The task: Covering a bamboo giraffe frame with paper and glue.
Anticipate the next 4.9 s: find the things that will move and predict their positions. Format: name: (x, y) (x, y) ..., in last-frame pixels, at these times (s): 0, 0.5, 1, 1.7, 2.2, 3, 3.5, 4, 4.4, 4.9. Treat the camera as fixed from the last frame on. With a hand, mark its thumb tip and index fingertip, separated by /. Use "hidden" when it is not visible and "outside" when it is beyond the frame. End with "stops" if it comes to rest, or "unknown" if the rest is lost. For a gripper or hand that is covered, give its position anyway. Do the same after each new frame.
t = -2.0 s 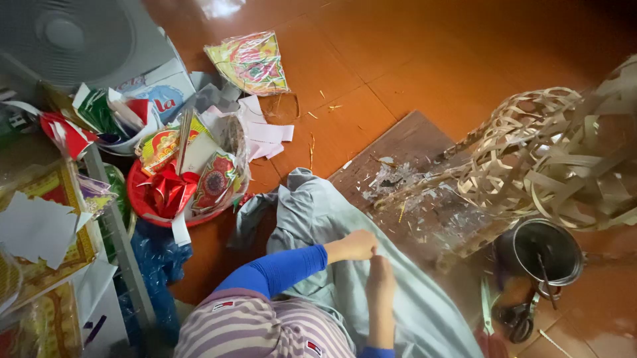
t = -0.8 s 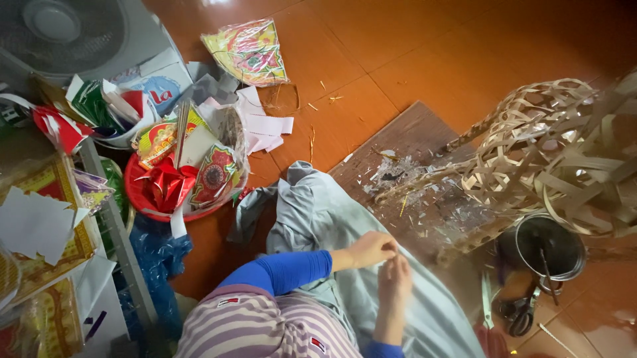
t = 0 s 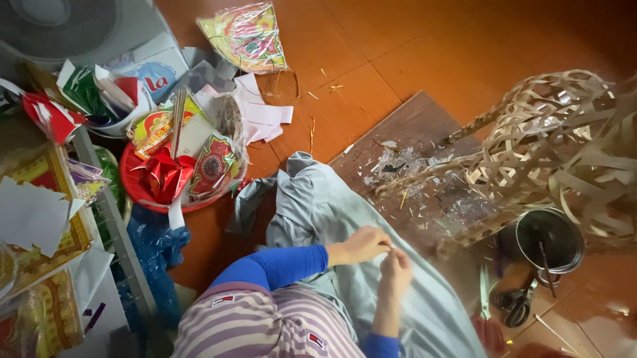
left hand: (388, 250)/(389, 246) (381, 243)/(378, 239) (381, 251)/(377, 249) (380, 246)/(373, 246) (378, 256)/(373, 257) (384, 253)/(384, 247) (382, 257)/(378, 252) (379, 254)/(377, 254) (374, 254)/(372, 249) (381, 252)/(377, 249)
right hand: (393, 251)/(391, 250) (383, 249)/(384, 241) (386, 252)/(389, 251) (405, 252)/(405, 253) (406, 250)/(401, 245) (382, 253)/(382, 252) (378, 258)/(380, 257) (381, 254)/(382, 256) stops

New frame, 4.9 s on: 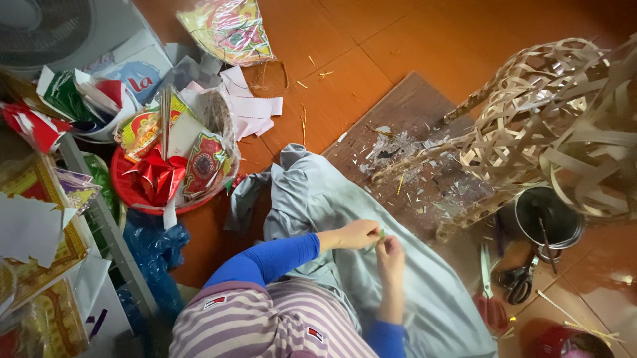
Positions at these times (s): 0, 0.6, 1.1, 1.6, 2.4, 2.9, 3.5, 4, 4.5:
woven bamboo giraffe frame: (552, 122) (552, 122) (552, 122) (567, 123) (578, 125) (498, 115) (526, 134) (525, 131) (528, 134)
thin green tie strip: (381, 237) (396, 250) hidden hidden (433, 243) (431, 231) (494, 219) (535, 200) (529, 176)
left hand: (380, 238)/(376, 235) (387, 261)/(390, 258) (397, 260)/(392, 264) (417, 185)/(418, 156) (441, 163)/(455, 147) (450, 200)/(446, 173) (481, 185)/(490, 173) (539, 170)/(548, 153) (523, 166)/(526, 167)
right hand: (379, 239)/(378, 241) (405, 243)/(408, 243) (420, 249)/(421, 257) (449, 253)/(449, 257) (439, 250)/(438, 252) (435, 240)/(438, 236) (494, 232)/(499, 231) (542, 202)/(539, 209) (529, 185)/(521, 176)

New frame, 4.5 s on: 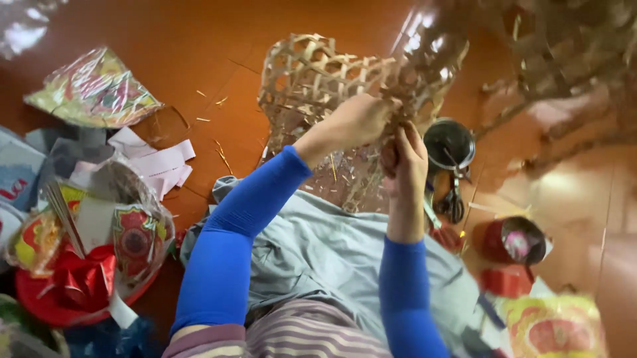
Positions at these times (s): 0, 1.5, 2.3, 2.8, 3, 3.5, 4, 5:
woven bamboo giraffe frame: (378, 85) (353, 92) (348, 93) (364, 94) (364, 95) (364, 104) (381, 108) (378, 102)
thin green tie strip: (398, 117) (400, 129) (401, 127) (402, 126) (402, 126) (397, 132) (396, 141) (398, 170)
left hand: (390, 111)/(395, 110) (399, 144)/(398, 131) (397, 137)/(406, 133) (381, 132)/(389, 109) (380, 140)/(382, 135) (388, 140)/(392, 138) (388, 140)/(392, 133) (372, 175)/(384, 154)
right hand: (401, 125)/(391, 121) (400, 140)/(405, 129) (408, 130)/(414, 119) (409, 131)/(416, 138) (415, 127)/(415, 127) (399, 142)/(399, 142) (398, 150)/(401, 149) (420, 176)/(420, 183)

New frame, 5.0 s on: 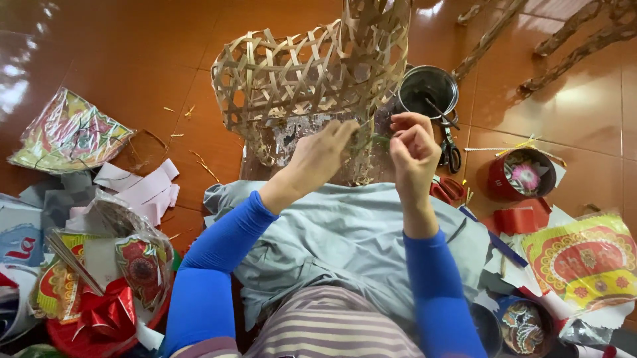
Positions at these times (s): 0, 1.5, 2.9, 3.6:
woven bamboo giraffe frame: (333, 75) (323, 98) (328, 94) (341, 76)
thin green tie strip: (372, 139) (383, 114) (366, 110) hidden
left hand: (348, 151)/(354, 126) (341, 135)/(342, 102) (354, 128)/(349, 125) (317, 193)/(315, 190)
right hand: (394, 140)/(396, 148) (396, 125)/(398, 121) (376, 113)/(378, 107) (427, 153)/(427, 149)

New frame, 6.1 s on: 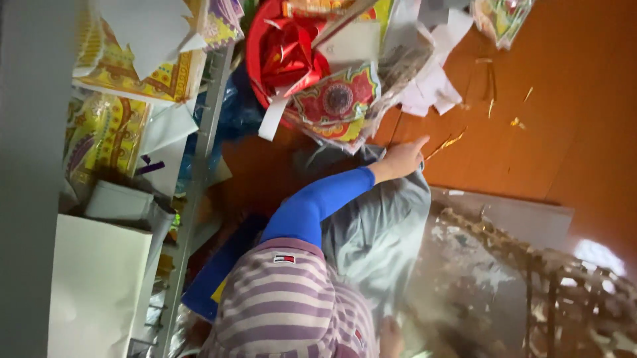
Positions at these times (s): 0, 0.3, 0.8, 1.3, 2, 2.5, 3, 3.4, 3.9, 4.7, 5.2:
woven bamboo giraffe frame: (572, 298) (572, 298) (572, 298) (572, 298) (572, 298) (572, 298) (554, 328) (535, 301) (530, 315) (545, 322) (549, 332)
pale grey-blue cloth: (383, 229) (386, 240) (385, 240) (381, 237) (368, 246) (356, 248) (357, 235) stops
left hand: (422, 157)/(426, 140) (381, 189)/(376, 194) (333, 175)/(337, 159) (360, 161)/(360, 158) (395, 175)/(403, 171) (404, 212)/(409, 214) (457, 274)/(485, 271) (484, 240)/(514, 238) (488, 230)/(513, 235) (484, 228)/(508, 245) (476, 220)/(510, 223)

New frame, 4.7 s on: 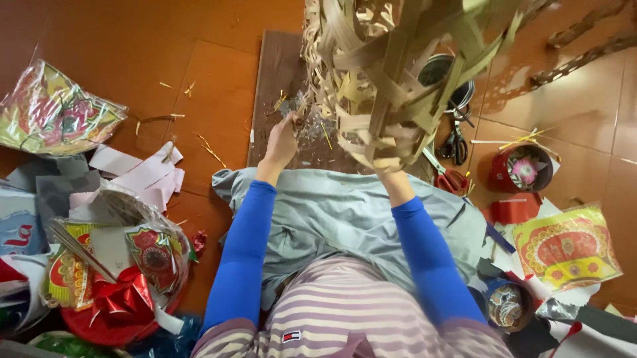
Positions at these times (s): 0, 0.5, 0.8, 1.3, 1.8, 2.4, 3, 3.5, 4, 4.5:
woven bamboo giraffe frame: (373, 70) (375, 71) (376, 74) outside (250, 49) (389, 68) stops
yellow and red decorative paper packet with sheets: (567, 247) (567, 247) (567, 247) (567, 247) (567, 247) (567, 247) (561, 244) (577, 216) (559, 207) (535, 209)
left hand: (293, 129)/(304, 109) (289, 135)/(286, 109) (297, 139)/(290, 114) (207, 111)/(200, 98) (200, 120)/(191, 105) (336, 205)/(336, 193) (334, 204)/(333, 193) (333, 207)/(330, 196) (329, 205)/(326, 194) (383, 261)/(402, 256)
right hand: (367, 130)/(368, 117) (389, 139)/(390, 122) (383, 143)/(383, 134) (302, 132)/(306, 107) (377, 187)/(378, 176) (472, 254)/(473, 253) (512, 250)/(499, 241) (560, 226)/(549, 216) (574, 241)/(561, 230) (483, 215)/(490, 213)

